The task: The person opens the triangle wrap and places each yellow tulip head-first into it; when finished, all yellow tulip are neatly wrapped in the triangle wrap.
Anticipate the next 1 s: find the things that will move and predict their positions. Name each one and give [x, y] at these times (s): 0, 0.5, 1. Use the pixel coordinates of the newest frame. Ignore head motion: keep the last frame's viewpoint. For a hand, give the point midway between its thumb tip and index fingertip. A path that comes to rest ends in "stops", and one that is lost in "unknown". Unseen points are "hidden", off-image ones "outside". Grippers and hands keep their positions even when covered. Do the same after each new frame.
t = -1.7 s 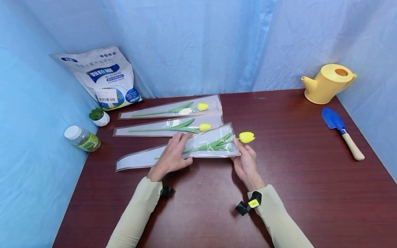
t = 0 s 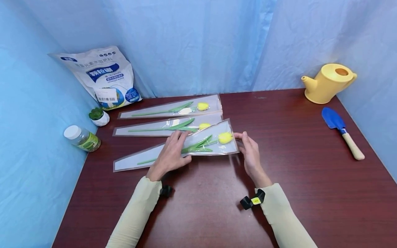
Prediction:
yellow tulip with green stem: [194, 148] [185, 150] [179, 151]
right hand: [240, 132] [233, 136] [229, 146]

